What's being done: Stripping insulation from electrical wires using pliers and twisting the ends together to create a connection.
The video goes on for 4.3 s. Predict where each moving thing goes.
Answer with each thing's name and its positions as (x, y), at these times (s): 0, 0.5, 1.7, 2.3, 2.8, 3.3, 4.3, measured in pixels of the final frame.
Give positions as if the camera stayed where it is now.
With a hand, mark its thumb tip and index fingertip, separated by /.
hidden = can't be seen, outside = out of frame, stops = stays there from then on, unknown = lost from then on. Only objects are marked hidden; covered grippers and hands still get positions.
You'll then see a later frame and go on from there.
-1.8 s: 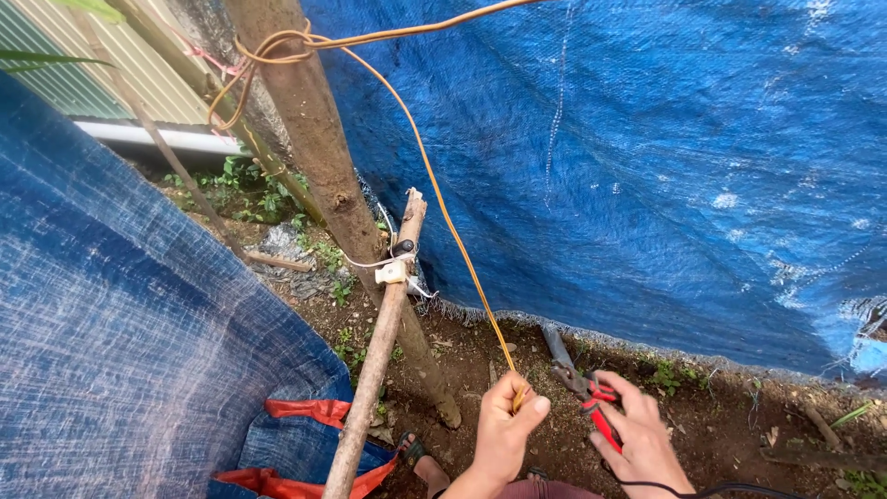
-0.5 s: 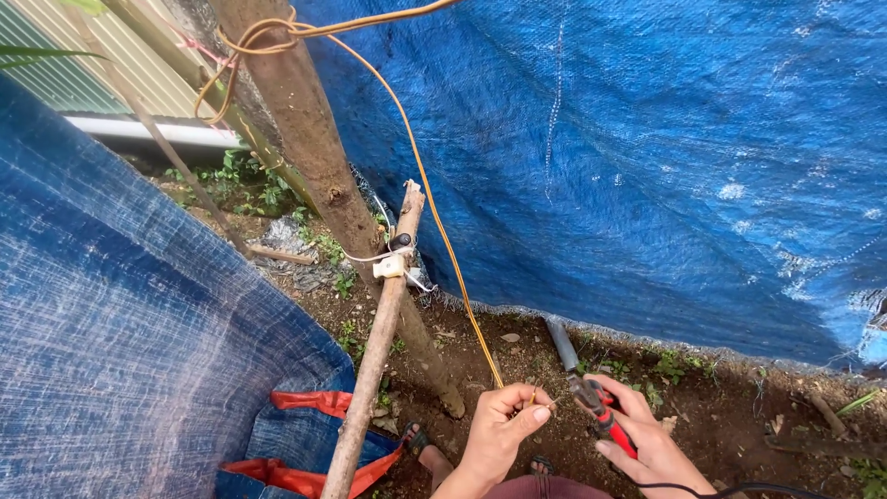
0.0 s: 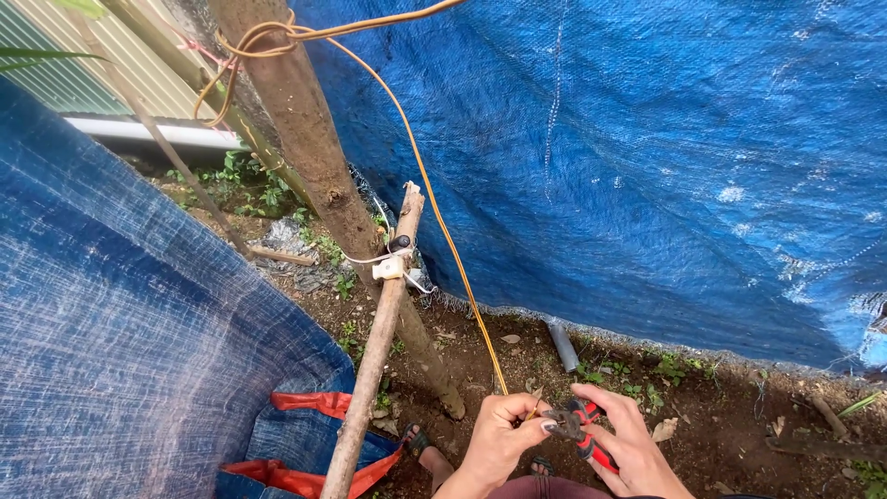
red-handled pliers: (581, 427) (583, 438) (582, 432) (570, 415) (569, 426) (569, 426) (575, 399)
left hand: (551, 426)/(553, 426) (553, 436)/(558, 434) (544, 431)/(549, 431) (534, 420)/(544, 417) (531, 429)/(538, 430) (527, 435)/(537, 433) (535, 399)/(536, 404)
right hand: (586, 457)/(569, 431) (589, 451)/(586, 438) (591, 439)/(589, 430) (586, 436)/(576, 415) (586, 417)/(561, 390) (585, 424)/(590, 420) (587, 424)/(557, 393)

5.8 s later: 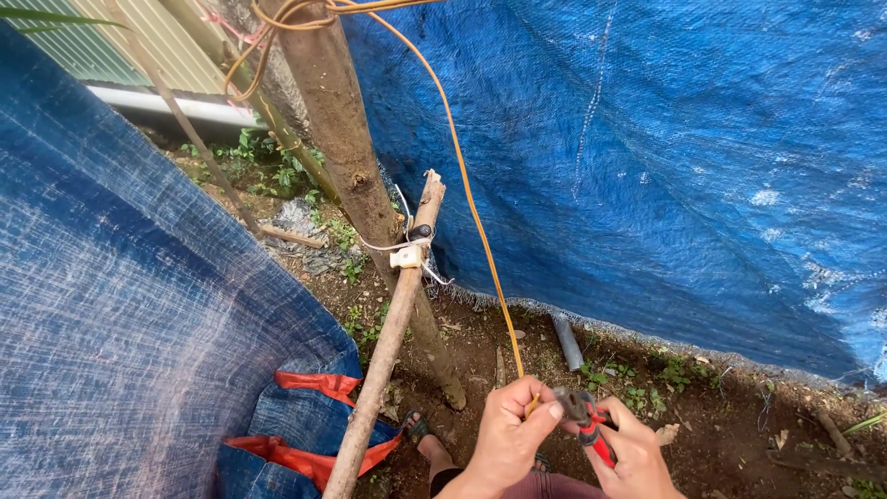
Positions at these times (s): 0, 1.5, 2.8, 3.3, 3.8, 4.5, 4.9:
red-handled pliers: (588, 420) (578, 427) (580, 453) (583, 437) (579, 451) (580, 424) (581, 427)
left hand: (557, 411)/(557, 417) (541, 432)/(546, 438) (532, 467)/(556, 464) (547, 443)/(554, 439) (536, 458)/(554, 461) (537, 432)/(544, 434) (543, 431)/(542, 440)
right hand: (589, 436)/(580, 426) (594, 452)/(565, 424) (605, 441)/(579, 424) (601, 439)/(598, 440) (606, 438)/(573, 412) (608, 453)/(586, 429) (594, 465)/(574, 431)

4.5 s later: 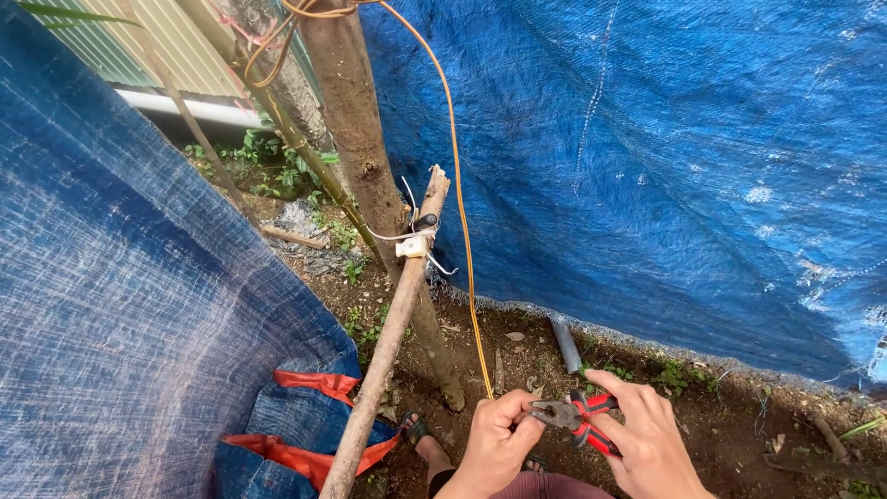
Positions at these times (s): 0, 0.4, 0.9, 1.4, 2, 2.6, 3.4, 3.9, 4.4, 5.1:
red-handled pliers: (578, 417) (579, 421) (608, 423) (587, 420) (589, 433) (585, 427) (638, 398) (593, 431) (569, 455) (589, 422)
long orange wire: (459, 197) (460, 197) (464, 196) (457, 197) (455, 197) (456, 200) (454, 195) (459, 200) (433, 205) (458, 269)
left hand: (535, 422)/(543, 424) (542, 422)/(541, 430) (541, 431)/(549, 430) (540, 411)/(544, 411) (550, 428)/(549, 433) (562, 425)/(568, 428) (526, 393)/(544, 391) (554, 421)/(567, 426) (529, 429)/(524, 445) (558, 404)/(561, 397)
right hand: (606, 446)/(584, 422) (592, 458)/(572, 424) (628, 468)/(584, 427) (610, 466)/(576, 415) (604, 461)/(594, 442) (600, 455)/(590, 439) (626, 431)/(611, 397) (595, 486)/(581, 443) outside/(585, 467) (619, 475)/(614, 469)

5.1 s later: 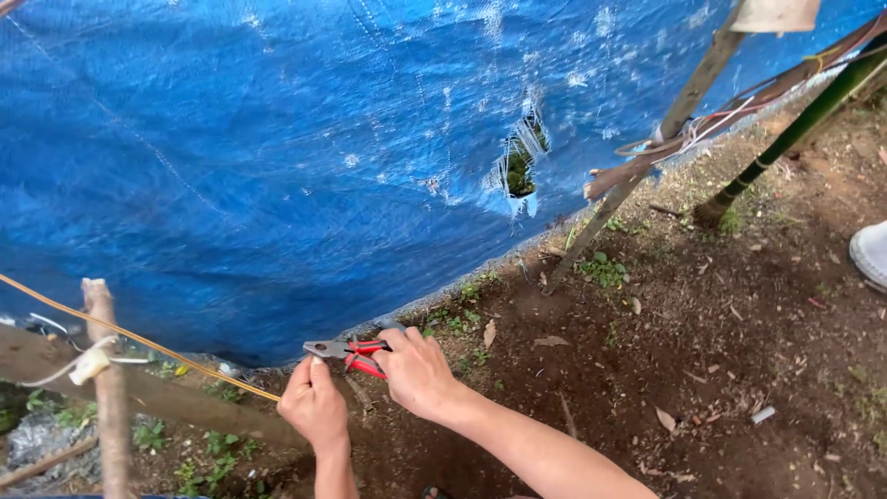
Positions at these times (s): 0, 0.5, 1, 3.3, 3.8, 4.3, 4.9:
red-handled pliers: (349, 353) (423, 380) (600, 417) hidden hidden (885, 477) outside
long orange wire: (139, 340) (188, 395) hidden hidden hidden hidden hidden
left hand: (316, 362)/(320, 356) (320, 401)/(319, 401) (414, 368)/(419, 368) unknown
right hand: (390, 366)/(389, 366) (458, 401)/(448, 398) (596, 452)/(586, 431) unknown

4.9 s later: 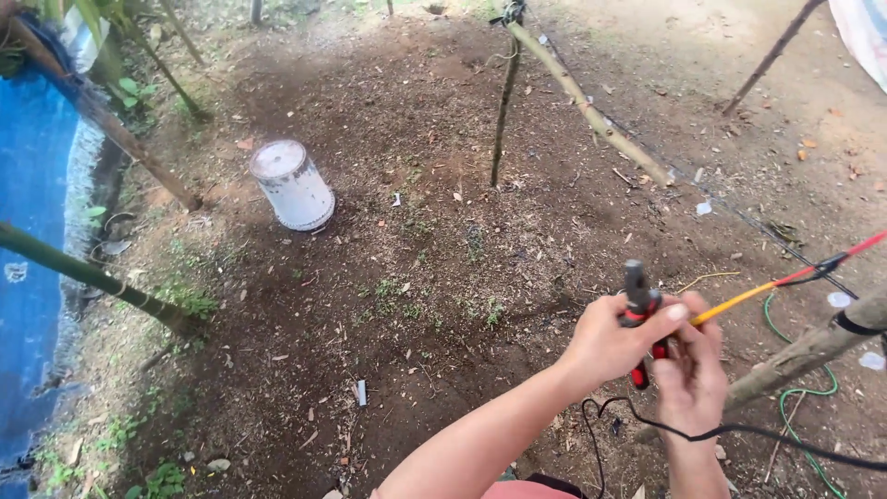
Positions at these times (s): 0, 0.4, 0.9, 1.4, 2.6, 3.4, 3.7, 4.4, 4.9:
red-handled pliers: (640, 319) (697, 353) (708, 391) (778, 339) (818, 257) (806, 249) (798, 252) (816, 236) (811, 223)
short yellow wire with taped end: (721, 308) (747, 334) (630, 416) (603, 368) (619, 414) hidden hidden (629, 429) (633, 390)
left hand: (670, 321)/(672, 317) (727, 386)/(726, 339) (788, 335)/(782, 329) (733, 249)/(724, 256) (801, 239)/(776, 247) (785, 232)/(765, 233) (775, 228)/(755, 233) (805, 236)/(780, 241) (786, 231)/(785, 223)
right hand: (661, 357)/(673, 320) (646, 393)/(692, 342) (673, 422)/(675, 382) (751, 365)/(772, 328) (796, 335)/(803, 250) (765, 304)/(754, 263) (763, 321)/(755, 255) (779, 284)/(762, 268) (799, 297)/(762, 222)

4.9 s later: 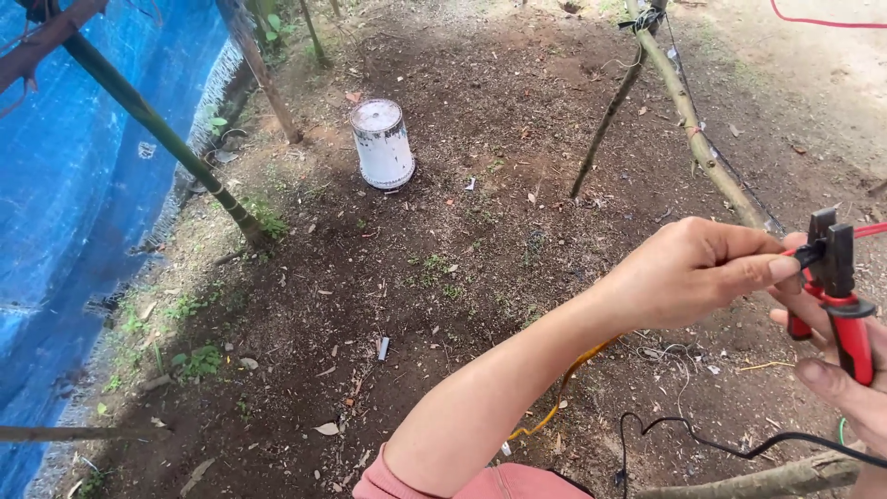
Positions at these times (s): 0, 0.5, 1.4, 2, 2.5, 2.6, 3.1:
red-handled pliers: (837, 291) (845, 291) (844, 249) (508, 323) (301, 457) (279, 481) outside
short yellow wire with taped end: (575, 367) (617, 343) (699, 296) (443, 417) outside outside outside
left hand: (779, 276)/(789, 273) (772, 278)/(769, 293) (672, 306)/(674, 309) (443, 360)/(456, 356) outside outside outside
right hand: (799, 362)/(787, 279) (794, 352)/(805, 261) (791, 267)/(787, 246) (503, 368)/(482, 335) (328, 487)/(307, 477) outside outside

